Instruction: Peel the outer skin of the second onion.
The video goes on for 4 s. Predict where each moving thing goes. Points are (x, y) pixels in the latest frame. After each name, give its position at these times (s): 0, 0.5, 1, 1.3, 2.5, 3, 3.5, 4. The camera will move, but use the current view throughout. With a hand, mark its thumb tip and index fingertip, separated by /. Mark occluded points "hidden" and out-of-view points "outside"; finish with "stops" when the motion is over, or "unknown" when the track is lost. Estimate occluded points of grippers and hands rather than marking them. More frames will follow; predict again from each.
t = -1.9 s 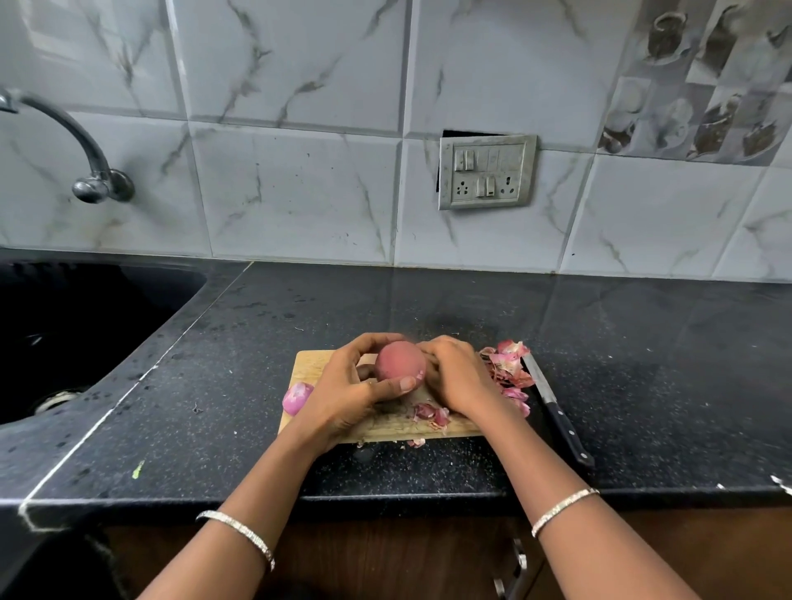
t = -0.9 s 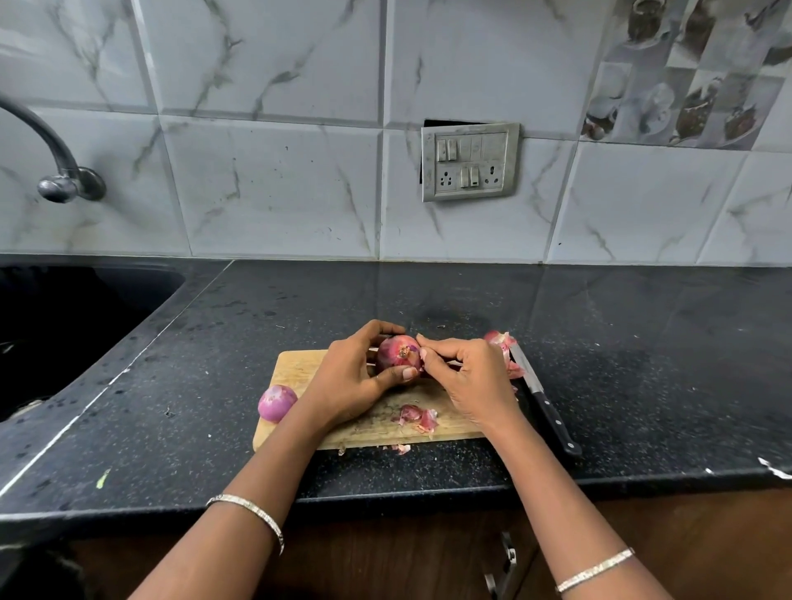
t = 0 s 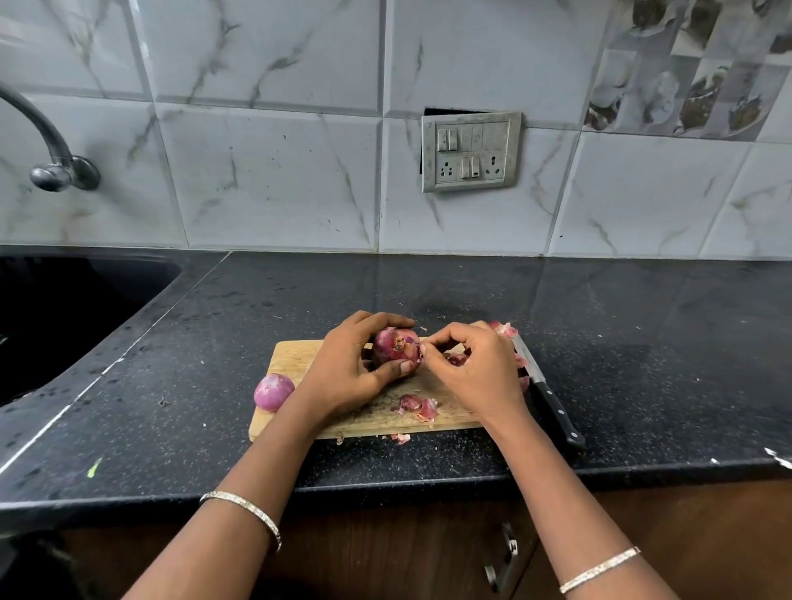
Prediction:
left hand: (415, 363)/(413, 324) (407, 368)/(405, 328) (415, 376)/(404, 323) (417, 377)/(403, 326) (418, 377)/(399, 327) (402, 376)/(400, 329) (409, 375)/(405, 328) (411, 378)/(411, 328)
right hand: (425, 347)/(424, 349) (456, 337)/(452, 334) (412, 347)/(416, 335) (419, 344)/(417, 336) (426, 341)/(427, 343) (449, 330)/(451, 335) (415, 347)/(419, 339) (419, 345)/(416, 340)

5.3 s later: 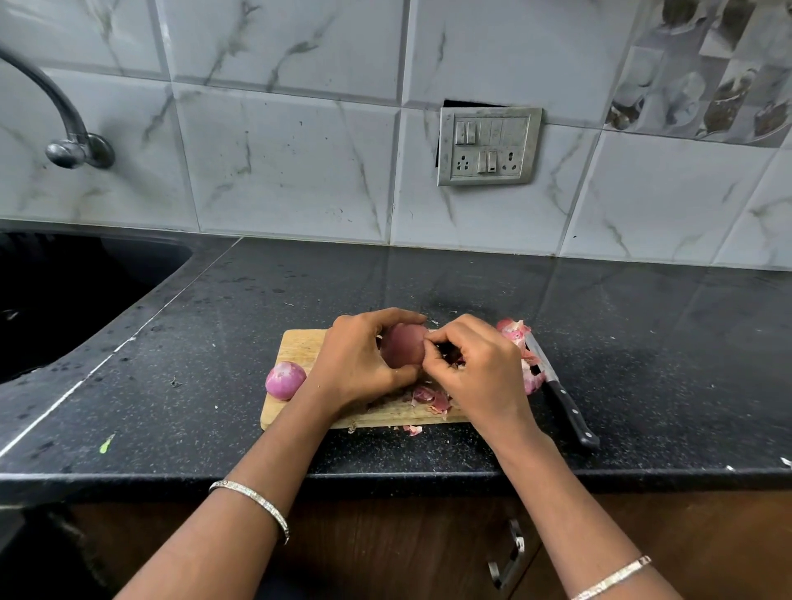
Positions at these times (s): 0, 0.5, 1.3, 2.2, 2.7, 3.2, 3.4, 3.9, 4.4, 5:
right hand: (435, 338)/(437, 342) (445, 335)/(447, 336) (430, 337)/(432, 324) (437, 338)/(432, 334) (442, 334)/(442, 332) (437, 338)/(434, 337) (439, 336)/(438, 338) (444, 332)/(441, 331) (435, 335)/(434, 334) (451, 329)/(452, 329)

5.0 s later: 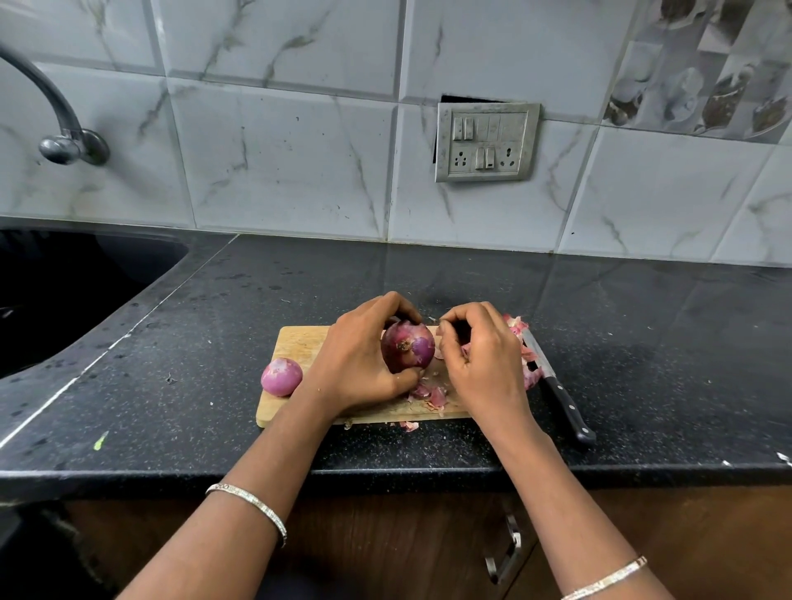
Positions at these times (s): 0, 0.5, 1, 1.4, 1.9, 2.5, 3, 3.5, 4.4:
right hand: (448, 325)/(449, 325) (429, 334)/(428, 330) (430, 337)/(427, 325) (441, 336)/(432, 330) (427, 332)/(434, 340) (459, 329)/(446, 324) (426, 336)/(426, 326) (452, 334)/(436, 329) (428, 342)/(431, 334)

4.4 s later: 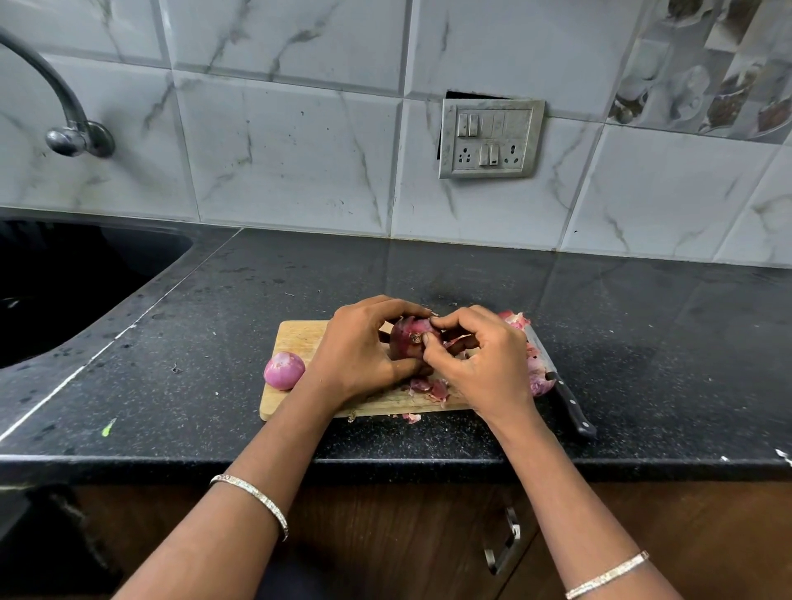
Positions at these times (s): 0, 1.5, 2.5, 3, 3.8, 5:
left hand: (421, 357)/(428, 313) (425, 362)/(419, 310) stops
right hand: (431, 335)/(434, 328) (460, 326)/(454, 317) (427, 322)/(440, 328) (445, 320)/(452, 326) (427, 336)/(426, 320) (453, 328)/(446, 310)

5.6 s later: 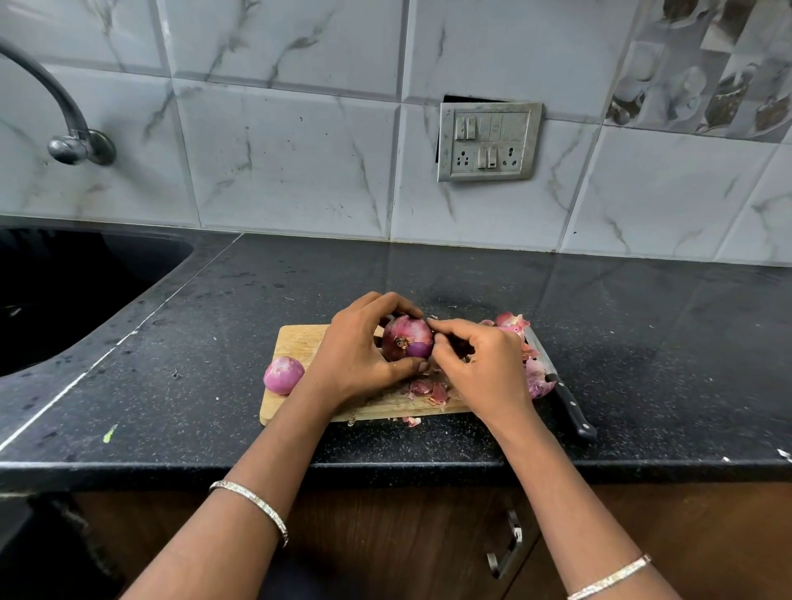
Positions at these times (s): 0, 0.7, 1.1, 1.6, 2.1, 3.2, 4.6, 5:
left hand: (429, 363)/(419, 317) (422, 357)/(420, 317) (430, 361)/(422, 311) (423, 360)/(418, 312) (419, 362)/(419, 311) (416, 360)/(414, 313) stops
right hand: (441, 335)/(430, 319) (426, 337)/(424, 320) (430, 332)/(429, 327) (433, 329)/(434, 327) (424, 337)/(421, 325) (415, 337)/(430, 326) (420, 338)/(418, 318) (434, 337)/(425, 322)

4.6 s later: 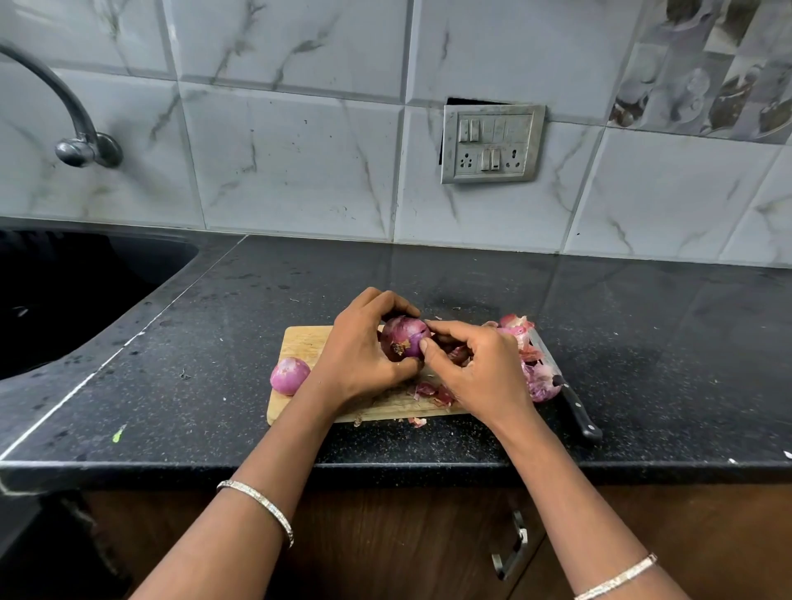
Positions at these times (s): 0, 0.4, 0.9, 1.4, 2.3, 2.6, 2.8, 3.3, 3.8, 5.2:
left hand: (418, 356)/(417, 318) (418, 359)/(417, 317) (418, 360)/(420, 318) (417, 362)/(420, 319) (419, 362)/(423, 317) (419, 363)/(423, 312) (425, 369)/(421, 317) (421, 363)/(421, 318) (426, 369)/(421, 317) (427, 366)/(422, 315)

